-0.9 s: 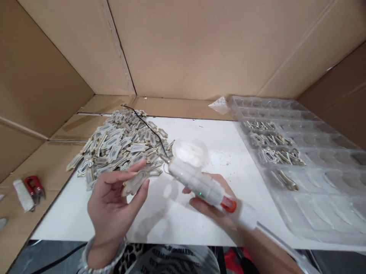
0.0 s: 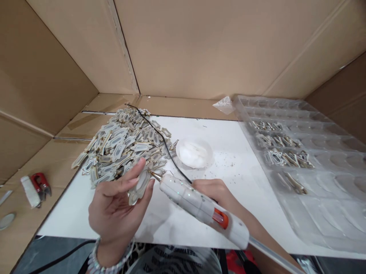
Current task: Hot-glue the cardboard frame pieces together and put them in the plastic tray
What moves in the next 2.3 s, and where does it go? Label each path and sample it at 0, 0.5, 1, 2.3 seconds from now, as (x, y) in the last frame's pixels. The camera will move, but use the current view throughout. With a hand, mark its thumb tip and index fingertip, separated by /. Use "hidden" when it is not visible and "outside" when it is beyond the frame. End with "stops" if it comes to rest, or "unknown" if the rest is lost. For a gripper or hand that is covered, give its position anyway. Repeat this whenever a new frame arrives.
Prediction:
white hot glue gun: (199, 206) (200, 204) (220, 173) (246, 141)
left hand: (153, 186)/(138, 184) (151, 184)/(134, 187) (144, 187)/(132, 186) (151, 197)/(155, 196)
right hand: (193, 208)/(211, 213) (191, 206)/(203, 213) (196, 186)/(203, 190) (236, 136)/(231, 141)

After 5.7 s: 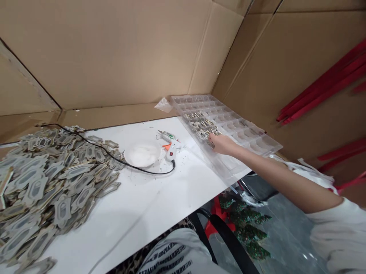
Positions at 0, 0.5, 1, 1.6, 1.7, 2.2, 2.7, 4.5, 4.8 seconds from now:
small bunch of cardboard frame pieces: (211, 142) (214, 135) (165, 187) (155, 199) (153, 200) (155, 200) (159, 194) (155, 196) (155, 196)
right hand: (208, 148)/(208, 143) (216, 144)/(214, 137) (163, 199)/(170, 181) (165, 196)/(158, 187) (169, 194)/(160, 188) (174, 197)/(168, 189) (177, 191)/(174, 193) outside outside

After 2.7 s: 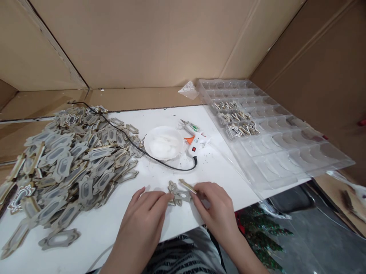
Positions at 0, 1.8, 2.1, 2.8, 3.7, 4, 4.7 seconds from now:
small bunch of cardboard frame pieces: (178, 193) (169, 195) stops
left hand: (159, 205)/(173, 198) (60, 146)/(51, 133) unknown
right hand: (197, 191)/(192, 193) outside outside outside (148, 195)/(136, 186) (139, 194)/(133, 182) (143, 198)/(140, 198)

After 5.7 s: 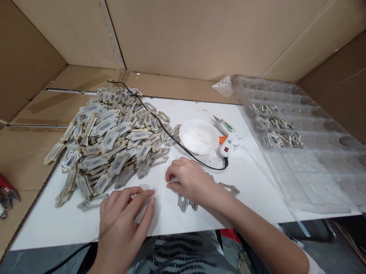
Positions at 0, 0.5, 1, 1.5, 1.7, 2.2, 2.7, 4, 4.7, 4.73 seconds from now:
left hand: (149, 202)/(152, 193) (155, 198)/(156, 186) (178, 196)/(180, 197) (184, 197)/(189, 198) (184, 198)/(188, 199) (183, 199)/(188, 202) (162, 197)/(159, 189) (153, 198)/(148, 198) (153, 194)/(154, 194) (153, 194)/(154, 195)
right hand: (168, 184)/(168, 184) (169, 183)/(161, 179) (203, 183)/(194, 181) (198, 191)/(193, 195) (198, 191)/(192, 195) (196, 191)/(188, 194) (195, 192)/(191, 190) (158, 195)/(157, 189) (157, 192)/(155, 195) (158, 192)/(155, 195)

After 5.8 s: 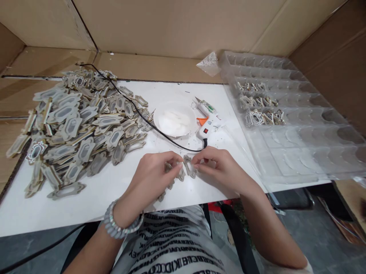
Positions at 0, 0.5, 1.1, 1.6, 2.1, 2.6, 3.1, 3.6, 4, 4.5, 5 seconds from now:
left hand: (179, 166)/(183, 166) (179, 166)/(183, 166) (176, 167)/(179, 172) (144, 166)/(144, 162) (129, 184)/(135, 178) (134, 183)/(136, 181) (136, 179)/(135, 181) (130, 184)/(131, 182) (163, 219)/(169, 217) (123, 197)/(106, 170) (126, 177)/(120, 161)
right hand: (196, 164)/(191, 168) (197, 165)/(189, 167) (195, 164)/(187, 168) (198, 167)/(191, 167) (205, 175)/(200, 163) (200, 170)/(204, 156) (193, 174)/(191, 163) (183, 179)/(176, 177) (176, 211)/(170, 214) (220, 165)/(218, 169) (213, 164)/(211, 168)

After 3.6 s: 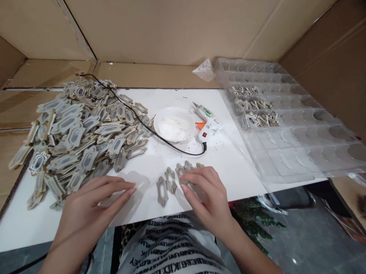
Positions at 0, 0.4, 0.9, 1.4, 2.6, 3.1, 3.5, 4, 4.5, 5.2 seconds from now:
cardboard frame piece: (162, 191) (162, 191) (162, 191) (162, 191) (162, 191) (162, 191) (163, 189) (171, 189) (174, 180) (152, 177)
left hand: (133, 191)/(134, 188) (168, 224)/(173, 222) (126, 204)/(110, 177) (129, 183)/(123, 167) (132, 196)/(132, 181) (163, 208)/(155, 175) (165, 204)/(162, 176) (176, 199)/(163, 178) (174, 183)/(173, 176) (150, 174)/(152, 177)
right hand: (185, 184)/(179, 181) (181, 216)/(175, 219) (220, 168)/(219, 172) (214, 167)/(212, 171) (206, 168)/(206, 174) (205, 169)/(206, 166) (217, 159)/(216, 161) (180, 188)/(181, 175) (172, 191)/(177, 176) (205, 138)/(208, 131)

